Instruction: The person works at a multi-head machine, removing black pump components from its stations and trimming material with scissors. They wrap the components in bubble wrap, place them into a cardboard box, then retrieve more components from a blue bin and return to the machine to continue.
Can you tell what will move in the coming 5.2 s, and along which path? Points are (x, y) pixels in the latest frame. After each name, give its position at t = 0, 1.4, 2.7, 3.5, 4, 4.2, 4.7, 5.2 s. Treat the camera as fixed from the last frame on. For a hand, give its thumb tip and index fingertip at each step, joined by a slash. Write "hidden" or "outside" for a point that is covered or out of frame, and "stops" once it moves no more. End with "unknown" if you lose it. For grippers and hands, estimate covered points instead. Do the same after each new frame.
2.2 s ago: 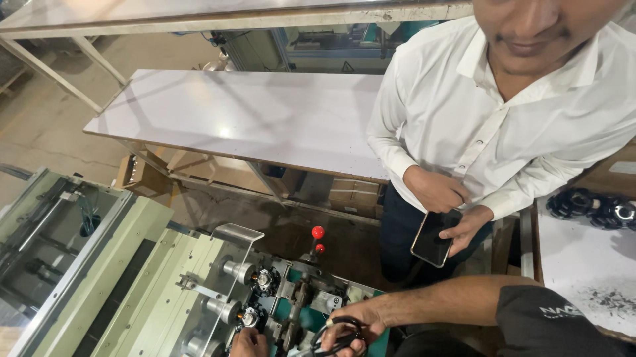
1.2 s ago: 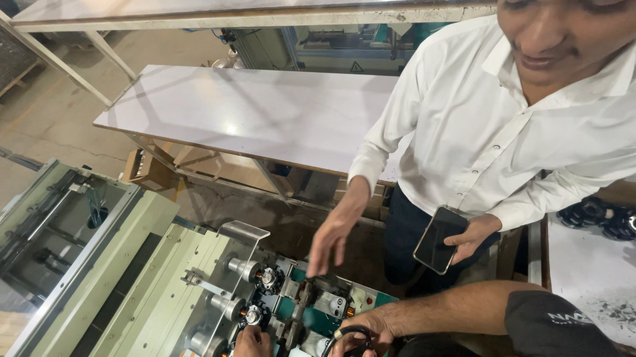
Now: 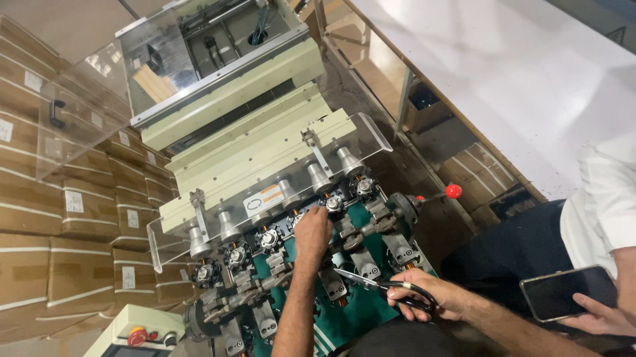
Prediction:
black-handled scissors: (393, 289) (400, 298) (329, 242) (320, 251) (328, 270) (345, 269) (289, 270) (302, 291)
left hand: (327, 220)/(324, 217) (321, 202)/(317, 198) (293, 220)/(293, 220) (266, 239)/(261, 240) (249, 241)/(250, 239) (260, 254)/(263, 249) (237, 262)/(235, 263) (220, 266)/(220, 261)
right hand: (391, 290)/(395, 302) (394, 293)/(399, 301) (329, 256)/(339, 245) (317, 258)/(326, 240) (320, 279)/(328, 269) (339, 275)/(348, 269) (283, 276)/(289, 255) (270, 309)/(282, 296)

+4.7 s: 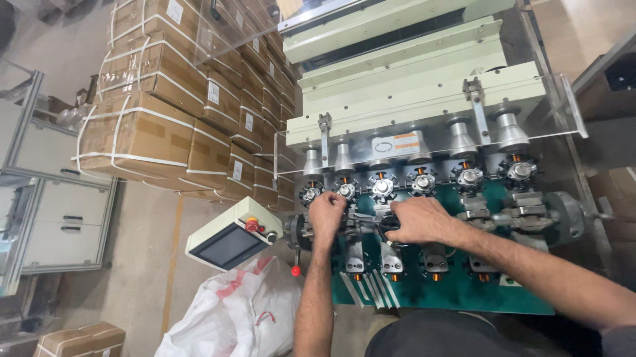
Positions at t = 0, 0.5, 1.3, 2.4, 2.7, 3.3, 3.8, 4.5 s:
black-handled scissors: (383, 225) (387, 250) (339, 230) (486, 295) (489, 281) (508, 288) stops
black pump stator with copper coil: (326, 273) (326, 273) (326, 273) (326, 273) (326, 273) (342, 282) (355, 302) (387, 327)
left hand: (342, 199)/(339, 199) (326, 197)/(327, 193) (307, 197)/(308, 196) (329, 274)/(328, 266) (316, 294)/(317, 286) (335, 263)/(342, 258) (366, 304)/(363, 293) (395, 323)/(391, 308)
right hand: (391, 234)/(401, 215) (368, 258)/(381, 251) (320, 241)/(335, 230) (482, 319)/(495, 314) (450, 311)/(457, 307) (353, 263)/(341, 277) (390, 317)/(390, 315) (438, 326)/(432, 321)

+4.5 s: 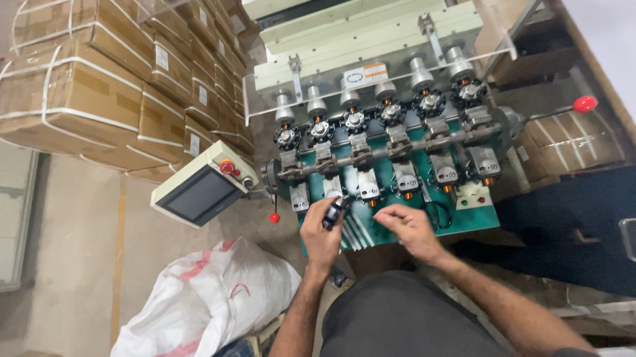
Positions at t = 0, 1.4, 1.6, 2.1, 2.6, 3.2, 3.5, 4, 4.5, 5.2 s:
black pump stator with copper coil: (334, 213) (331, 249) (330, 261) (340, 236) (379, 235) (387, 235) (383, 265) (380, 234) (378, 210) (378, 210)
black pump stator with copper coil: (323, 205) (323, 205) (323, 205) (323, 205) (323, 205) (323, 205) (323, 205) (350, 212) (353, 235) (378, 238)
white tape strip: (365, 232) (365, 232) (370, 234) (361, 236) (378, 218) (396, 229) (389, 257) hidden hidden hidden
left hand: (342, 214)/(337, 199) (329, 233)/(328, 231) (328, 246)/(328, 244) (342, 233)/(329, 216) (380, 238)/(378, 217) (400, 238)/(395, 215) (387, 257)/(397, 243) (331, 194)/(344, 194) (359, 228)/(352, 220) (381, 230)/(375, 222)
right hand: (380, 218)/(376, 218) (375, 241)/(375, 247) (368, 235)/(368, 238) (367, 236)/(377, 243) (393, 218)/(402, 222) (416, 241)/(411, 220) (394, 260)/(399, 253) (362, 198)/(356, 202) (351, 210)/(350, 222) (390, 222)/(384, 215)

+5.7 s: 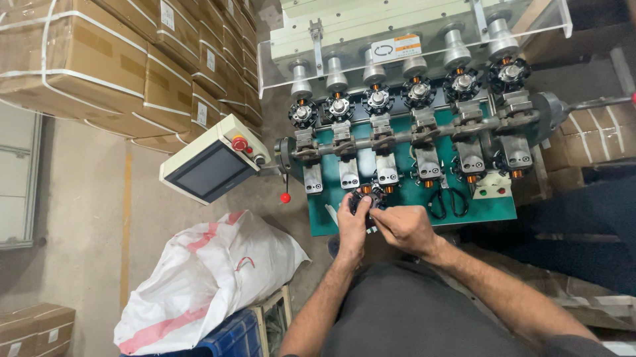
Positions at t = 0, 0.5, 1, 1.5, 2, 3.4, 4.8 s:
black pump stator with copper coil: (363, 202) (329, 228) (332, 233) (334, 246) (327, 224) (378, 220) (384, 188)
black pump stator with copper coil: (389, 184) (389, 184) (389, 184) (389, 184) (389, 184) (389, 184) (370, 203)
white tape strip: (363, 212) (363, 212) (363, 212) (353, 212) (347, 210) hidden hidden
left hand: (365, 197)/(368, 193) (329, 220)/(331, 220) (336, 234)/(327, 216) (335, 249)/(325, 227) (334, 229)/(324, 211) (382, 213)/(377, 205) (380, 203)/(375, 197)
right hand: (375, 218)/(374, 213) (366, 221)/(366, 226) (362, 217)/(367, 225) (356, 208)/(355, 213) (358, 212)/(360, 220) (383, 219)/(387, 214) (401, 208)/(400, 208)

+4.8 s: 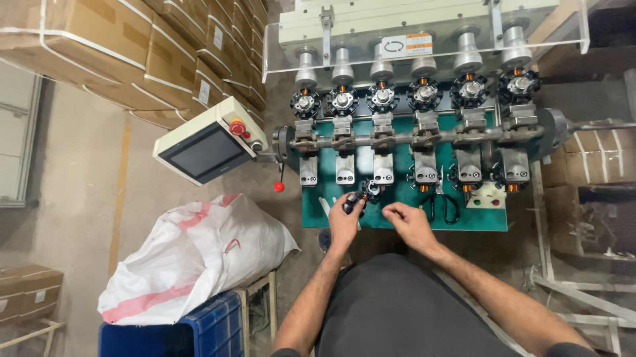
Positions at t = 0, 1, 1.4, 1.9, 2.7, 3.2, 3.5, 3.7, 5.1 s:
black pump stator with copper coil: (374, 190) (374, 190) (374, 190) (374, 190) (374, 190) (393, 223) (406, 246) (475, 308) hidden
black pump stator with copper coil: (374, 186) (374, 186) (374, 186) (374, 186) (374, 186) (396, 217) (411, 239) (486, 305) hidden
black pump stator with copper coil: (354, 202) (337, 206) (309, 232) (312, 226) (357, 255) (382, 193) (417, 232) (497, 302) hidden
black pump stator with copper coil: (424, 181) (424, 181) (424, 181) (424, 181) (424, 181) (424, 181) (424, 181) (424, 181) (428, 207)
white tape strip: hidden hidden (347, 210) (324, 220) (362, 251) hidden hidden hidden hidden
left hand: (364, 203)/(360, 196) (338, 202)/(339, 196) (314, 225)/(314, 223) (323, 229)/(314, 212) (363, 249)/(370, 237) (388, 171)/(385, 162) (400, 222)/(400, 216) (405, 207)/(406, 197) (442, 200)/(434, 191)
right hand: (383, 210)/(383, 210) (360, 221)/(363, 222) (347, 217)/(346, 221) (343, 229)/(352, 235) (366, 255)/(371, 248) (378, 190)/(383, 184) (420, 225)/(410, 227) (502, 299)/(490, 296) (443, 187)/(432, 198)

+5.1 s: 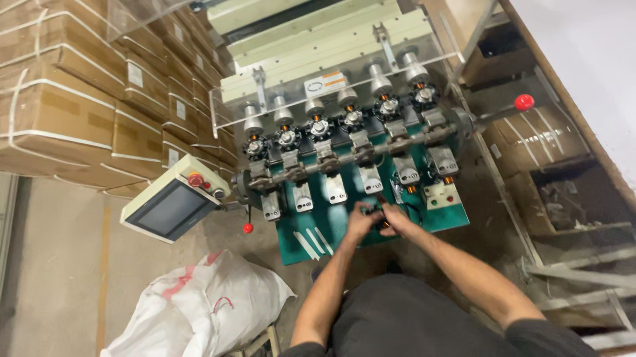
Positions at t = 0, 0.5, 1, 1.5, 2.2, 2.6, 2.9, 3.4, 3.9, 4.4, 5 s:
black pump stator with copper coil: (373, 212) (344, 226) (316, 226) (288, 231) (269, 248) (294, 242) (306, 244) (331, 221) (340, 212) stops
black pump stator with copper coil: (410, 183) (410, 183) (410, 183) (410, 183) (410, 183) (410, 183) (410, 183) (410, 183) (415, 187) (385, 219) (333, 223)
white tape strip: (324, 241) (324, 241) hidden hidden (301, 244) (317, 235) (332, 248) hidden hidden hidden hidden
left hand: (380, 203)/(374, 197) (347, 221)/(350, 219) (301, 217)/(320, 215) (291, 227)/(293, 225) (283, 253)/(270, 237) (297, 246)/(299, 231) (315, 257)/(310, 226) (338, 215)/(333, 214) (394, 163)/(406, 164) (378, 227)/(379, 208) (336, 226)/(329, 211)
right hand: (378, 192)/(375, 204) (367, 227)/(365, 224) (327, 222)/(321, 216) (324, 240)/(325, 243) (298, 243)/(307, 247) (310, 229)/(312, 226) (327, 251)/(320, 237) (341, 218)/(340, 218) (421, 164)/(409, 175) (389, 203)/(380, 216) (346, 219)/(343, 203)

